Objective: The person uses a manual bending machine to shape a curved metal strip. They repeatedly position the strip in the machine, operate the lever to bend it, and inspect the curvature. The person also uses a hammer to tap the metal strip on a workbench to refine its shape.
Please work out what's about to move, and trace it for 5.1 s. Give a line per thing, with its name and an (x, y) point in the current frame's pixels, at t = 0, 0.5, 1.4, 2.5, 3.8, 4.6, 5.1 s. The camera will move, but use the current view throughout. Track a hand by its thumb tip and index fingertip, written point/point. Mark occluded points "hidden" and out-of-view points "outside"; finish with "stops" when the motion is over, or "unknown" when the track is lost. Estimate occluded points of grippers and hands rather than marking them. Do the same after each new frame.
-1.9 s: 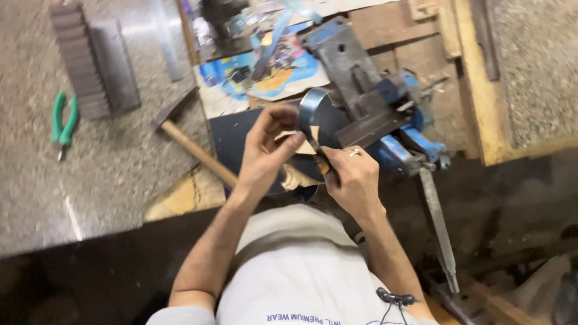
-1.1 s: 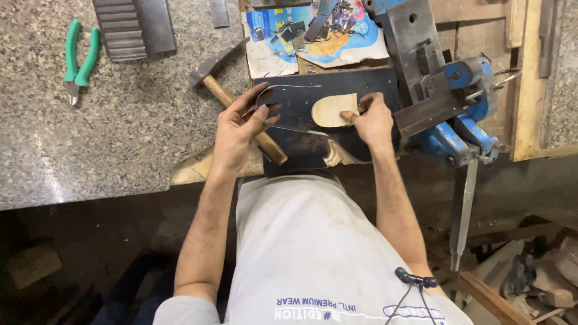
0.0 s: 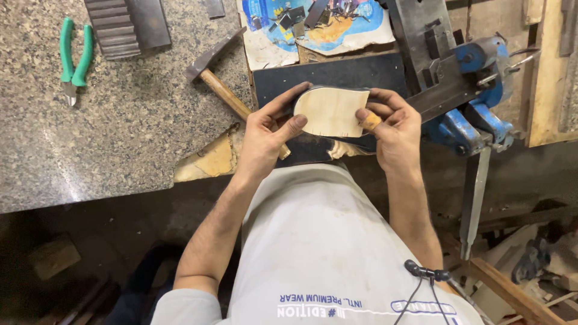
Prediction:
curved blue steel strip: (305, 89) (325, 87) (348, 96) (360, 102) (421, 35) (406, 27) (403, 23)
rounded wooden template with white face: (331, 112) (348, 110) (348, 118) (360, 131) (359, 108) stops
bending machine's long steel lever: (475, 200) (475, 200) (475, 200) (475, 200) (433, 221) (429, 223) (430, 217)
left hand: (308, 120)/(306, 85) (308, 119)/(317, 84) (320, 113)/(317, 76) (329, 117)/(337, 97) (410, 37)/(421, 29) (392, 38)/(406, 31) (380, 41)/(403, 34)
right hand: (360, 112)/(367, 92) (376, 109)/(400, 98) (373, 124)/(365, 120) (392, 134)/(383, 122) (454, 257)/(464, 260) (449, 252)/(459, 250) (449, 248)/(458, 246)

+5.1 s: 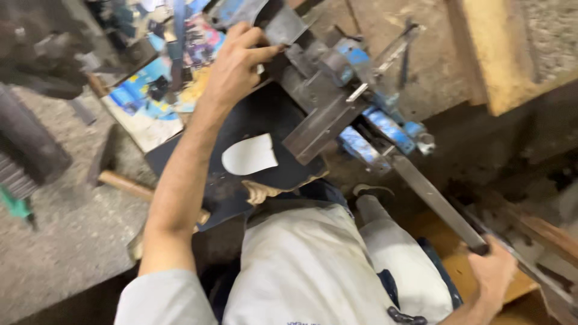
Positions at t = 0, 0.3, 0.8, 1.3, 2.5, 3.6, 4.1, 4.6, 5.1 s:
curved blue steel strip: (275, 32) (274, 27) (280, 36) (229, 97) (134, 205) (184, 214) (196, 204) (190, 206) (193, 219)
rounded wooden template with white face: (249, 155) (249, 155) (249, 155) (249, 155) (240, 143) (219, 221) (227, 217) (229, 215) (234, 228)
bending machine's long steel lever: (436, 202) (437, 199) (437, 197) (438, 206) (453, 206) stops
left hand: (261, 62)/(280, 45) (256, 66)/(280, 47) (250, 73)/(277, 53) (213, 134)/(204, 96) (124, 212)/(125, 184) (177, 249)/(171, 214) (184, 248)/(173, 214) (180, 266)/(164, 217) (172, 280)/(163, 236)
right hand: (461, 240)/(473, 234) (461, 243)/(475, 237) (454, 242)/(467, 236) (425, 209)/(436, 203) (255, 143)/(263, 125) (246, 223)/(259, 203) (236, 241)/(254, 209) (247, 239)/(264, 214) (254, 248)/(266, 227)

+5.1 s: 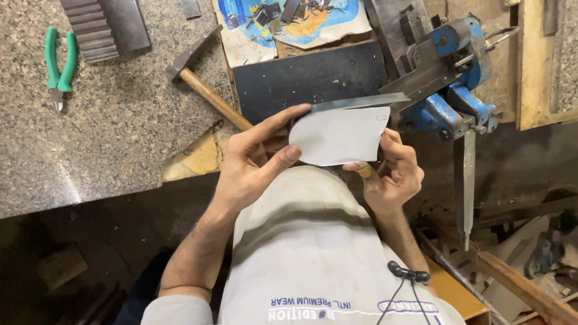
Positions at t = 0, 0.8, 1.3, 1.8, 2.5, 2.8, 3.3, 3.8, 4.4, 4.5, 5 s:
curved blue steel strip: (325, 106) (330, 107) (343, 62) (405, 17) (394, 7) (391, 1) (387, 3) outside (314, 26) (262, 44) (241, 114)
rounded wooden template with white face: (339, 136) (334, 131) (336, 113) (331, 114) (331, 114) (331, 114) (331, 114) (331, 114) (338, 114) (330, 117) (359, 93)
bending machine's long steel lever: (465, 188) (465, 188) (465, 188) (441, 198) (438, 206) (434, 202) (436, 203) (440, 196) (469, 190) stops
left hand: (301, 150)/(302, 108) (300, 125)/(308, 112) (323, 87)/(326, 70) (389, 27)/(398, 15) (383, 22)/(394, 11) (372, 25)/(392, 12) (363, 30)/(386, 15) (416, 15)/outside (298, 51)/(306, 10) (246, 73)/(256, 34) (222, 100)/(251, 78)
right hand: (348, 161)/(377, 136) (345, 150)/(374, 127) (360, 126)/(374, 110) (444, 230)/(456, 235) (452, 243)/(462, 245) (449, 239)/(460, 240) (448, 239)/(458, 239) (447, 232)/(462, 230) (323, 126)/(357, 90) (318, 129)/(355, 87) (387, 89)/(405, 65)

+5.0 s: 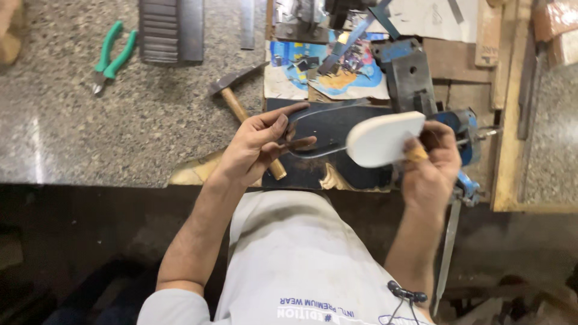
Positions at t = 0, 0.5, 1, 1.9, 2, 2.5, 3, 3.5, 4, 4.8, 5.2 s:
curved blue steel strip: (293, 134) (325, 125) (337, 135) (340, 145) (340, 148) (331, 133) (320, 124) (334, 137) (303, 125) (317, 165) (316, 171)
rounded wooden template with white face: (384, 140) (348, 142) (341, 157) (335, 167) (333, 166) (352, 137) (352, 137) (352, 137) (336, 148) (345, 165) (366, 161)
left hand: (284, 118)/(306, 107) (309, 130)/(326, 118) (318, 141)/(334, 134) (326, 148)/(335, 149) (325, 149)/(330, 150) (321, 142)/(323, 135) (328, 142)/(321, 135) (315, 141)/(334, 124) (296, 131)/(302, 116) (315, 173)/(322, 157) (314, 176)/(320, 159)
right hand: (409, 142)/(426, 127) (371, 143)/(392, 131) (363, 156)/(381, 143) (351, 163)/(364, 150) (348, 165)/(362, 149) (344, 150)/(355, 130) (333, 141)/(338, 140) (357, 133)/(352, 130) (335, 152)/(348, 142) (361, 173)/(366, 159) (379, 173)/(387, 160)

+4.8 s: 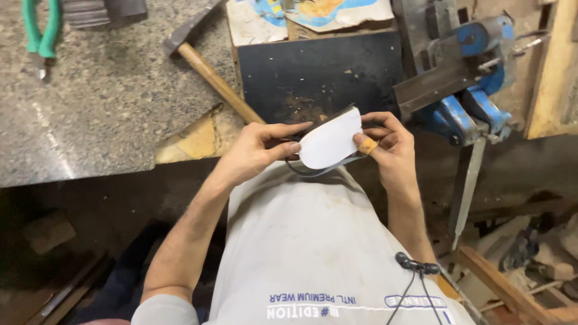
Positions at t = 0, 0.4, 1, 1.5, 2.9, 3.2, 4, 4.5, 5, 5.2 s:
curved blue steel strip: (303, 137) (302, 145) (323, 138) (327, 143) (336, 149) (344, 150) (354, 131) (397, 57) (425, 10) (424, 9)
rounded wooden template with white face: (331, 140) (357, 131) (331, 157) (329, 163) (343, 173) (347, 176) (353, 151) (341, 104) stops
bending machine's long steel lever: (467, 190) (467, 190) (467, 190) (467, 190) (467, 190) (467, 190) (467, 190) (467, 190) (430, 210) (435, 217)
left hand: (300, 149)/(309, 125) (299, 151)/(306, 128) (309, 163)/(315, 139) (311, 163)/(321, 143) (311, 188)/(316, 150) (315, 188)/(323, 150) (325, 144)/(330, 130) (373, 73)/(387, 54) (413, 21)/(429, 5) (404, 17)/(423, 6)
right hand: (359, 138)/(365, 120) (382, 135)/(392, 118) (351, 157)/(358, 144) (349, 165)/(357, 158) (362, 196)/(376, 171) (365, 198)/(381, 175) (372, 158)/(387, 147) (402, 143)/(418, 132) (438, 245)/(451, 244) (460, 261)/(474, 261)

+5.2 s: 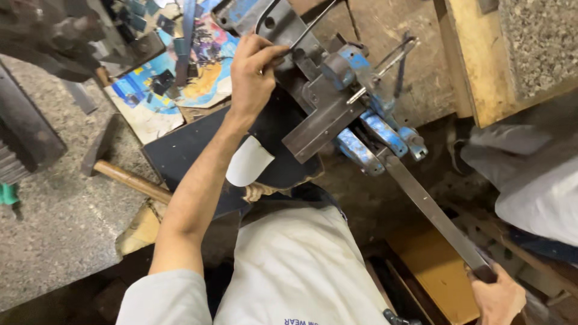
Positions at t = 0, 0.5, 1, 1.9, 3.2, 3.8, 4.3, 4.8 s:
curved blue steel strip: (291, 47) (283, 37) (288, 36) (290, 35) (133, 203) (164, 214) (178, 211) (189, 203)
rounded wooden template with white face: (249, 162) (249, 162) (249, 162) (249, 162) (211, 188) (183, 238) (182, 243) (192, 236)
bending machine's long steel lever: (436, 217) (422, 208) (425, 211) (425, 200) (435, 210) stops
left hand: (276, 61)/(285, 47) (274, 62)/(284, 47) (271, 67)/(289, 48) (267, 73)/(265, 50) (124, 227)/(139, 190) (147, 252)/(153, 211) (147, 270)/(140, 232) (191, 284)/(146, 228)
right hand: (469, 266)/(489, 263) (438, 247)/(454, 247) (439, 249)/(454, 247) (431, 232)/(450, 223) (238, 190)/(245, 164) (223, 238)/(238, 215) (236, 244)/(242, 215) (250, 230)/(245, 211)

